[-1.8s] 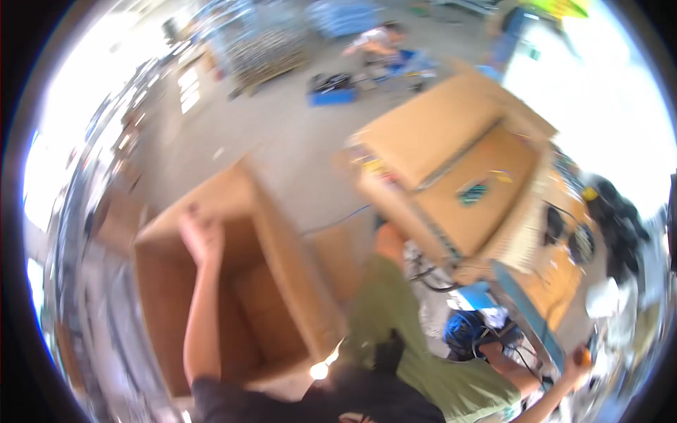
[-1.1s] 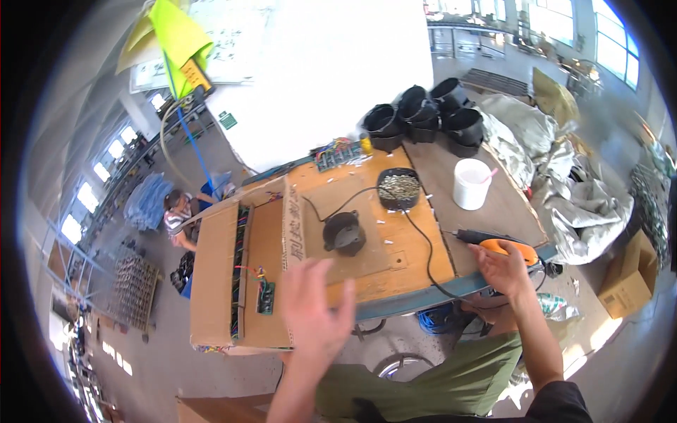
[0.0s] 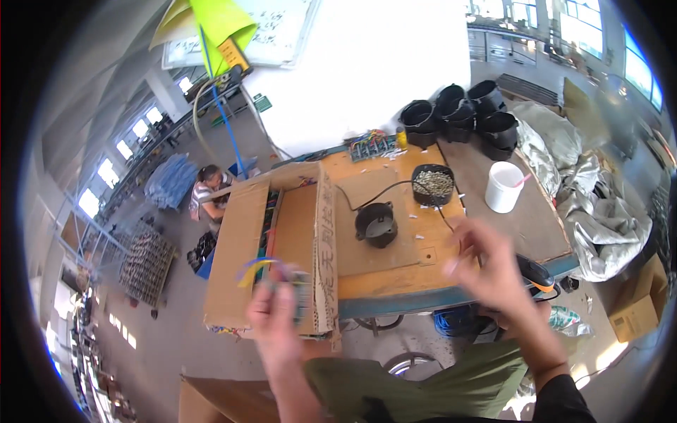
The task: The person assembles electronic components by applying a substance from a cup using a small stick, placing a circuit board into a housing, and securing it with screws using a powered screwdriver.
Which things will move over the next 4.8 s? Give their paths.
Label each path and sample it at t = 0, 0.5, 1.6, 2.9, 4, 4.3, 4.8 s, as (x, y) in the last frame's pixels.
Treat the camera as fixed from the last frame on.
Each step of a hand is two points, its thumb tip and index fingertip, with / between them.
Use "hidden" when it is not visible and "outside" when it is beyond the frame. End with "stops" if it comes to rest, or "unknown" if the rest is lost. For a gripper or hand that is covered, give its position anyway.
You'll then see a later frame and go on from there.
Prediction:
circuit board with colored wires: (291, 293) (428, 297) (445, 304) (429, 278) (435, 271) (444, 261) (448, 265)
left hand: (288, 289)/(288, 273) (416, 292)/(413, 279) (455, 315)/(456, 286) (425, 269)/(433, 261) (429, 266)/(433, 263) (437, 258)/(444, 256) (442, 262)/(449, 259)
right hand: (444, 267)/(454, 225) (428, 308)/(424, 293) (447, 300)/(443, 296) (532, 160)/(531, 162) (544, 166)/(542, 169) (541, 178)/(537, 180) (518, 174)/(515, 172)

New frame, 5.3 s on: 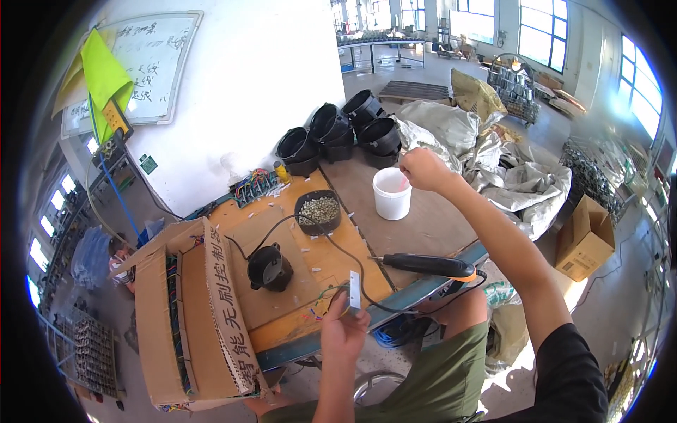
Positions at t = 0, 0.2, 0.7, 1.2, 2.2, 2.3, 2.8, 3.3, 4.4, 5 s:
circuit board with colored wires: (350, 293) (346, 296) (344, 287) (348, 285) (328, 317) (326, 318) (327, 322) (327, 325) (319, 325) (308, 311)
small pink plastic spoon: (405, 182) (402, 177) (408, 187) (419, 178) (362, 315) (360, 316) (359, 301) (357, 295) (400, 174) (410, 178)
left hand: (341, 295)/(347, 288) (336, 297)/(343, 290) (335, 288)/(343, 281) (336, 287)/(346, 280) (313, 320)/(321, 304) (313, 321)/(320, 306) (314, 325)/(324, 311) (315, 326)/(325, 313) (309, 330)/(318, 313) (302, 316)/(311, 296)
right hand: (411, 173)/(410, 172) (418, 173)/(410, 171) (439, 199)/(427, 193) (438, 183)/(436, 182) (391, 297)/(385, 298) (389, 298)/(384, 300) (386, 292)/(382, 295) (383, 284)/(381, 287) (421, 170)/(419, 169) (536, 237)/(537, 231)

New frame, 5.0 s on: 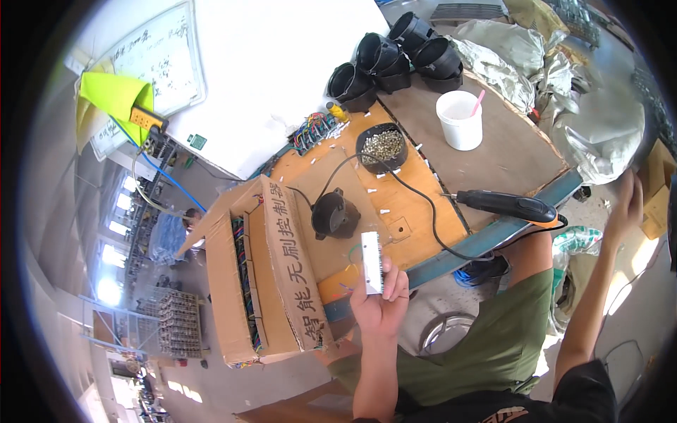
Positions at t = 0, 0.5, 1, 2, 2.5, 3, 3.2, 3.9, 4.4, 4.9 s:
circuit board with colored wires: (371, 263) (377, 252) (385, 243) (369, 308) (352, 307) (379, 225) (367, 224) (371, 245) (377, 256) (382, 256)
round black housing: hidden hidden (550, 287) (588, 275) (403, 244) (379, 247) stops
left hand: (364, 269)/(375, 246) (381, 263)/(360, 244) (384, 250)/(390, 231) (348, 305)/(360, 295) (347, 314)/(333, 301) (380, 235)/(350, 200) (374, 235)/(342, 194) (422, 267)/(359, 245) (420, 273)/(357, 248) (424, 275)/(345, 252)
right hand: (619, 183)/(620, 175) (546, 303)/(547, 302) (540, 291)/(552, 292) (600, 272)/(602, 271) (411, 278)/(413, 264) (393, 231)/(369, 207) (382, 230)/(380, 218) (397, 243)/(391, 236) (404, 252)/(395, 243) (401, 248)/(400, 243)

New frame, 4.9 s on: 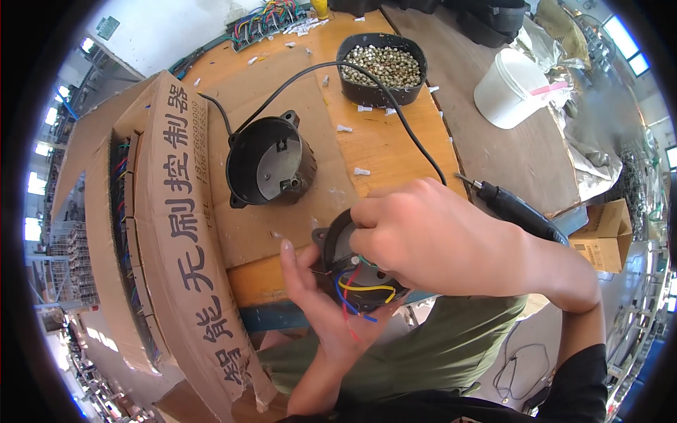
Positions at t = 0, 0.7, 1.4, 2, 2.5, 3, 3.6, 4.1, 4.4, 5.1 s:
black and orange electric screwdriver: (520, 213) (520, 213) (520, 213) (520, 213) (513, 189) (596, 247) (579, 336) (566, 397) (549, 398) (555, 388)
circuit board with colored wires: (358, 263) (356, 267) (375, 251) stops
round black housing: (360, 259) (361, 263) (373, 249) stops
small metal screw: hidden hidden hidden hidden hidden hidden (414, 353) (414, 344) (410, 338) (397, 372)
left hand: (410, 293)/(288, 247) (407, 286)/(289, 243) (343, 372)/(268, 336) (418, 330)/(444, 331) (420, 330)/(434, 313) (410, 361)/(421, 348) (397, 356)/(409, 346) (396, 342)/(407, 347) (392, 333)/(404, 333) (375, 376)/(389, 369)
right hand: (392, 255)/(391, 246) (393, 256)/(383, 245) (394, 75)/(389, 71) (441, 347)/(444, 335) (527, 175)/(486, 177) (620, 255)/(597, 198) (605, 344)/(594, 277) outside/(614, 323) (571, 419)/(582, 374) (590, 418)/(605, 337)

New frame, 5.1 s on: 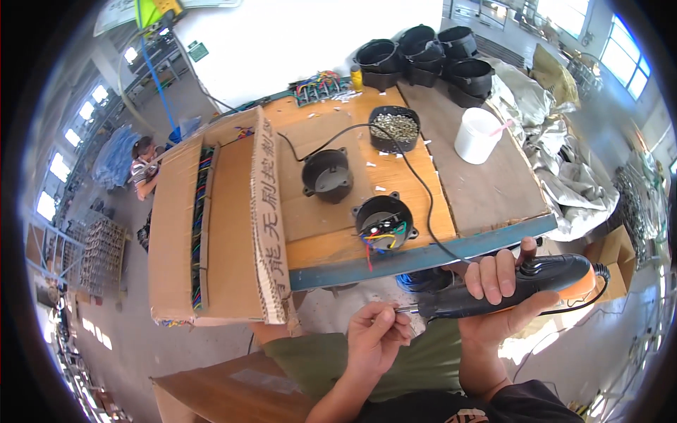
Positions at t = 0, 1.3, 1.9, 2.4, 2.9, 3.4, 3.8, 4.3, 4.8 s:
black and orange electric screwdriver: (513, 288) (439, 161) (447, 169) (453, 179) (446, 155) (452, 164) (444, 164) (449, 167) (545, 219)
circuit board with colored wires: (383, 227) (383, 227) (383, 227) (383, 227) (383, 227) (383, 227) (391, 222) (405, 220) (415, 209)
round black housing: (383, 223) (383, 223) (383, 223) (383, 223) (383, 223) (383, 223) (390, 218) (404, 207) (415, 203)
left hand: (383, 311)/(393, 306) (394, 267)/(369, 217) (395, 259)/(375, 221) (398, 259)/(376, 222) (396, 260)/(374, 227) (402, 255)/(378, 224) (403, 253)/(386, 219) (417, 245)/(401, 208) (375, 278)/(380, 275)
right hand: (559, 306)/(528, 234) (414, 183)/(426, 159) (403, 194)/(414, 170) (402, 206)/(415, 184) (396, 199)/(401, 173) (401, 202)/(406, 176) (398, 210)/(400, 181) (407, 204)/(404, 180) (564, 218)/(572, 186)

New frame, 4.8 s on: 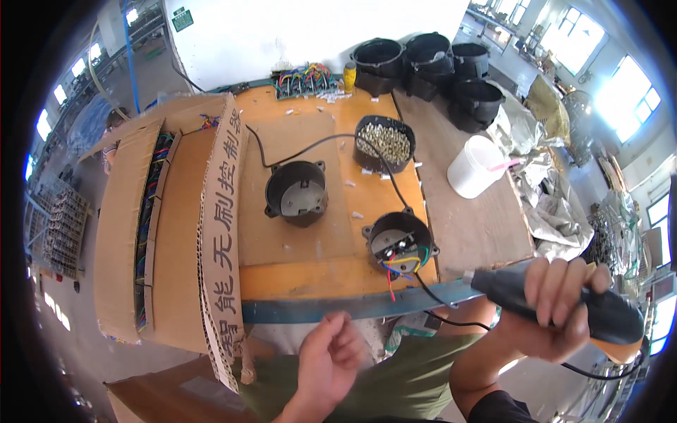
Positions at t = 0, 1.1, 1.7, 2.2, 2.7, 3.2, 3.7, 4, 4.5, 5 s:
black and orange electric screwdriver: (561, 307) (507, 369) (528, 243) (495, 224) (500, 233) (509, 238) (496, 225) (499, 238) (467, 248) (468, 223)
round black housing: (401, 243) (401, 243) (401, 243) (399, 240) (393, 244) (394, 244) (400, 246) (400, 245) (364, 246) (390, 236)
small metal screw: hidden (379, 360) (421, 232) hidden hidden hidden hidden hidden hidden hidden
left hand: (343, 324)/(349, 320) (367, 355)/(376, 355) (403, 326)/(377, 284) (414, 298)/(379, 230) (393, 278)/(383, 237) (390, 280)/(382, 246) (389, 285)/(383, 250) (390, 282)/(383, 249) (393, 271)/(384, 247) (394, 279)/(388, 247)
right hand: (583, 314)/(599, 279) (509, 378)/(517, 348) (555, 253)/(553, 222) (436, 236)/(450, 209) (421, 238)/(438, 206) (435, 242)/(451, 210) (453, 231)/(462, 205) (449, 245)/(464, 216) (395, 247)/(400, 219) (393, 238)/(403, 214)

